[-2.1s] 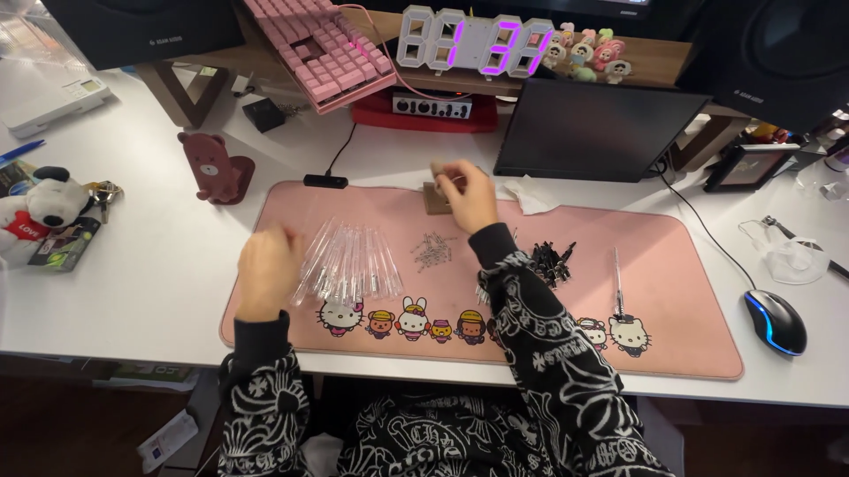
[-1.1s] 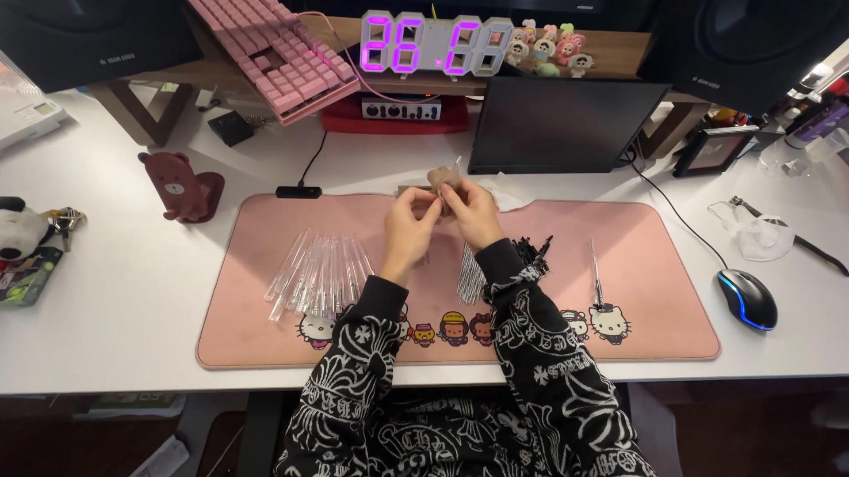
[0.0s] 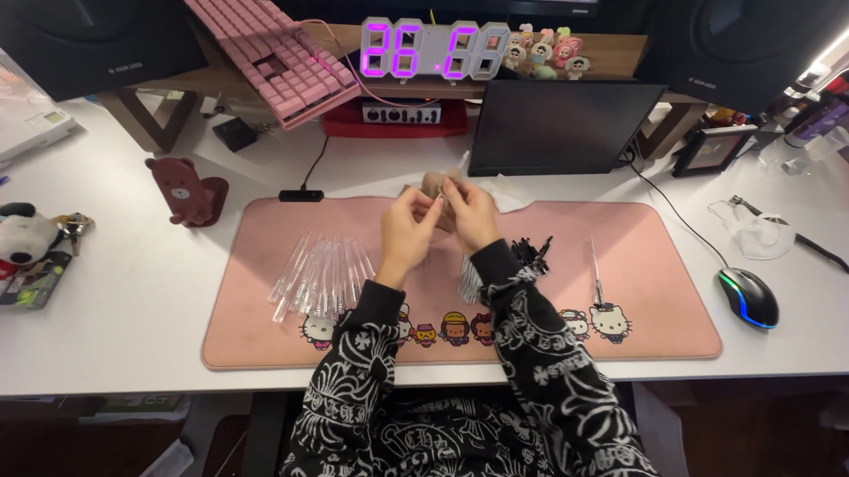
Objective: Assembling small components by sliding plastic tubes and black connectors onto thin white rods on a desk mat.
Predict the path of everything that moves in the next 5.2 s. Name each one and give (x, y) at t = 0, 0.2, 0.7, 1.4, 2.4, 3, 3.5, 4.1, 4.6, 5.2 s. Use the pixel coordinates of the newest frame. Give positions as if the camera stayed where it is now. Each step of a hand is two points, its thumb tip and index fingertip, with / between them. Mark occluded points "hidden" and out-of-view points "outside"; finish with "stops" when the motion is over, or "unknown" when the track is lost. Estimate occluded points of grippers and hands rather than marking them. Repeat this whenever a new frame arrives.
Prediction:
brown cloth: (439, 187) (444, 191) (450, 191) (457, 188) (451, 197) (449, 188) (447, 191) (451, 186) (449, 188) (454, 196)
clear plastic tube: (452, 178) (451, 199) (453, 195) (450, 193) (393, 175) (447, 191) (451, 188) stops
left hand: (445, 200)/(436, 205) (453, 211)/(443, 214) (448, 210)/(438, 213) (441, 199)/(438, 207) (392, 172)/(395, 172) (450, 198)/(442, 193) (445, 197)/(450, 203) (443, 201)/(451, 212) stops
right hand: (442, 180)/(440, 187) (465, 172)/(458, 175) (474, 167)/(465, 168) (486, 164)/(477, 160) (484, 152)/(477, 157) (456, 174)/(452, 182) (457, 171)/(453, 175) (471, 166)/(462, 168) (468, 169)/(461, 170) (467, 168)/(468, 172)

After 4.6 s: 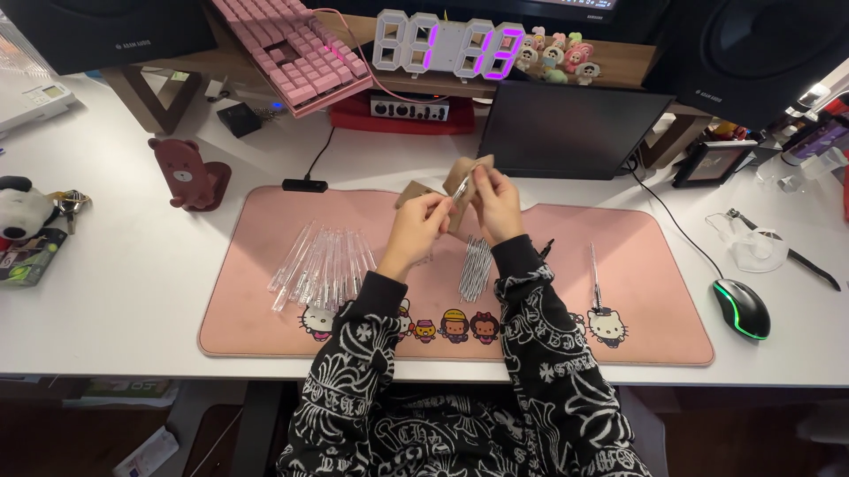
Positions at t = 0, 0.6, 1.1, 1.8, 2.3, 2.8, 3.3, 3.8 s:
brown cloth: (456, 186) (462, 194) (465, 192) (460, 181) (464, 183) (463, 188) (426, 194) (464, 197)
clear plastic tube: (460, 189) (462, 191) (464, 188) (462, 191) (466, 187) (475, 161) (489, 146) (461, 143)
left hand: (449, 200)/(458, 211) (452, 202)/(454, 209) (455, 200)/(457, 205) (463, 201)/(457, 201) (455, 198)/(456, 200) (462, 189)/(456, 193) (495, 141)/(489, 145) (473, 110)/(462, 112)
right hand: (477, 168)/(469, 168) (475, 166)/(476, 171) (480, 164)/(479, 169) (472, 166)/(466, 170) (485, 165)/(476, 164) (464, 175)/(457, 178) (465, 173)/(459, 176) (464, 173)/(462, 187)

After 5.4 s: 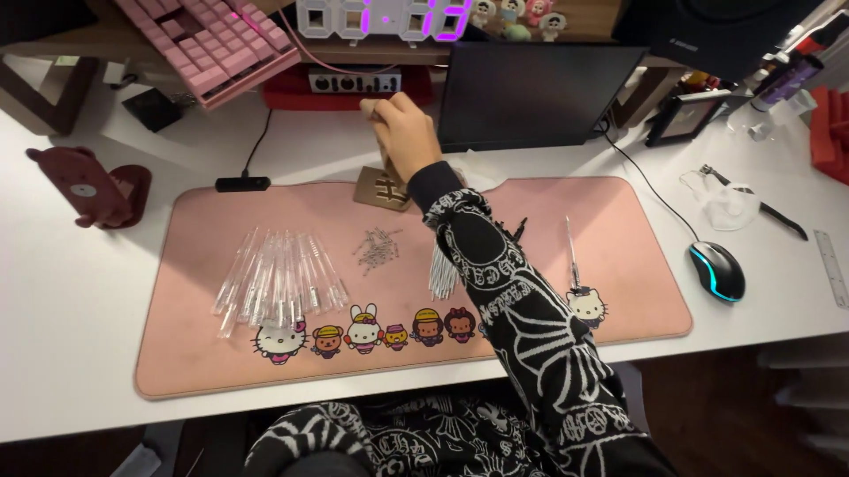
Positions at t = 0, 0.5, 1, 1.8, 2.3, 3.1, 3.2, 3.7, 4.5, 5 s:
clear plastic tube: hidden hidden hidden (358, 175) (347, 176) (359, 187) (374, 184) (402, 208) (419, 205) (419, 206)
right hand: (374, 115)/(378, 114) (369, 149)/(378, 134) (366, 166)/(374, 141) (457, 187)/(457, 179) (410, 230)/(408, 223) (418, 212)/(415, 200) (430, 198)/(423, 180) (465, 177)/(465, 168) (447, 192)/(446, 184) (441, 195)/(440, 187)

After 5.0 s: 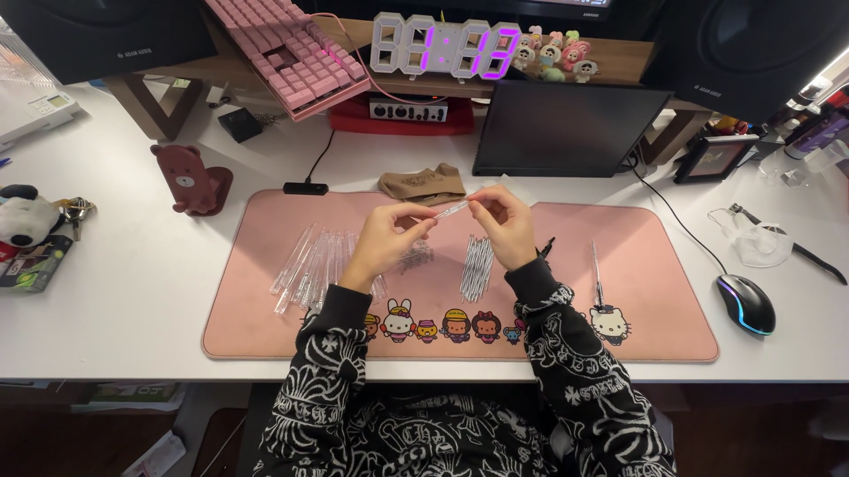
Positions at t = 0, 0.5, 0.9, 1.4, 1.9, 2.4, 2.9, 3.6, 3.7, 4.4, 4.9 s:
clear plastic tube: (451, 209) (451, 209) (452, 207) (450, 207) (451, 208) (452, 207) (454, 211) (460, 215) (458, 227) (448, 296) (442, 311)
left hand: (435, 224)/(439, 213) (436, 223)/(439, 209) (435, 222)/(438, 212) (434, 221)/(438, 210) (434, 222)/(439, 213) (434, 222)/(439, 213) (434, 219)/(442, 214) (428, 218)/(436, 218) (436, 237)/(442, 235) (439, 308)/(440, 304) (428, 320)/(423, 316)
right hand: (471, 202)/(470, 196) (470, 201)/(468, 195) (471, 201)/(468, 196) (469, 204)/(468, 194) (470, 208)/(470, 196) (469, 210)/(469, 195) (473, 207)/(471, 197) (497, 198)/(492, 189) (486, 215)/(481, 205) (499, 254)/(494, 258) (492, 259)/(504, 266)

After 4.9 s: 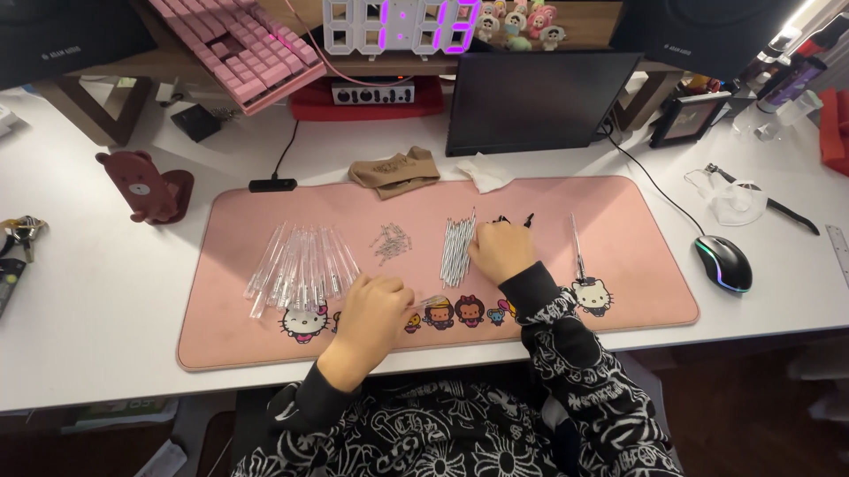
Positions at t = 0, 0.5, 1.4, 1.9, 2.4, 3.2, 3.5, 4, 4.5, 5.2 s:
thin white rod: (474, 228) (473, 227) (431, 187) (349, 165) (348, 166) (429, 157) (434, 162) (450, 189) (448, 192) (444, 196)
white tissue: (484, 172) (484, 172) (484, 172) (484, 172) (484, 172) (420, 165) (427, 174) (434, 178) stops
left hand: (412, 312)/(406, 308) (412, 317)/(405, 310) (414, 231)/(420, 236) (361, 199)/(377, 200) (357, 198)/(372, 195) (431, 191)/(429, 192) (432, 197)/(433, 202) (444, 208)/(442, 218) (441, 211)/(439, 217) (436, 214)/(429, 218)
right hand: (473, 243)/(486, 249) (473, 245)/(486, 251) (434, 209)/(439, 212) (371, 174)/(377, 168) (421, 176)/(428, 162) (448, 168)/(444, 165) (460, 171)/(438, 177) (452, 173)/(446, 182) stops

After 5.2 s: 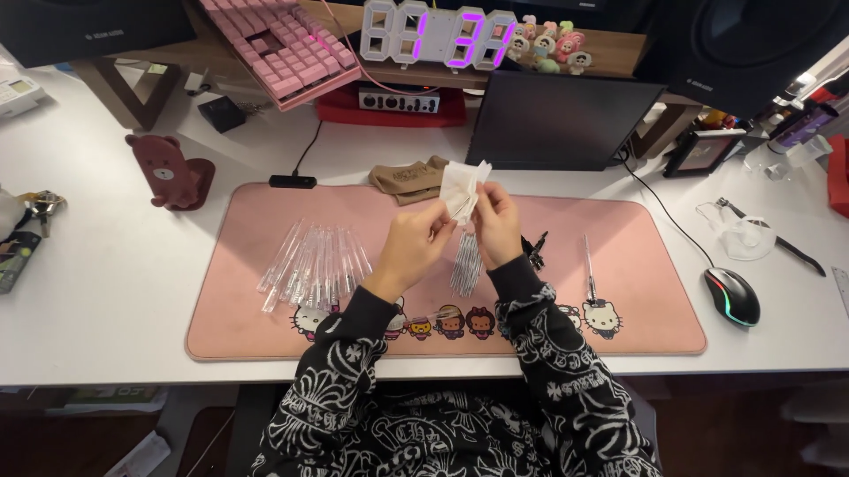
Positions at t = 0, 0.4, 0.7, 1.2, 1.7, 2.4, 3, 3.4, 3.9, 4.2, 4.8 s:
thin white rod: (464, 205) (466, 210) (467, 207) (436, 200) (421, 191) (456, 199) (463, 206) (464, 190) (465, 191) (462, 209) (464, 211)
left hand: (456, 222)/(448, 226) (459, 224)/(454, 229) (457, 224)/(454, 227) (441, 202)/(438, 201) (439, 193)/(444, 186) (455, 216)/(454, 214) (459, 220)/(454, 220) (455, 216)/(457, 216) (454, 217)/(455, 216) (452, 220)/(455, 221) (451, 223)/(454, 224)
right hand: (472, 186)/(466, 195) (482, 183)/(476, 193) (476, 187)/(468, 195) (480, 187)/(474, 192) (476, 192)/(470, 198) (459, 197)/(455, 203) (468, 190)/(463, 201) (459, 195)/(457, 207) (462, 193)/(457, 205) (468, 187)/(463, 198) (474, 186)/(468, 195)

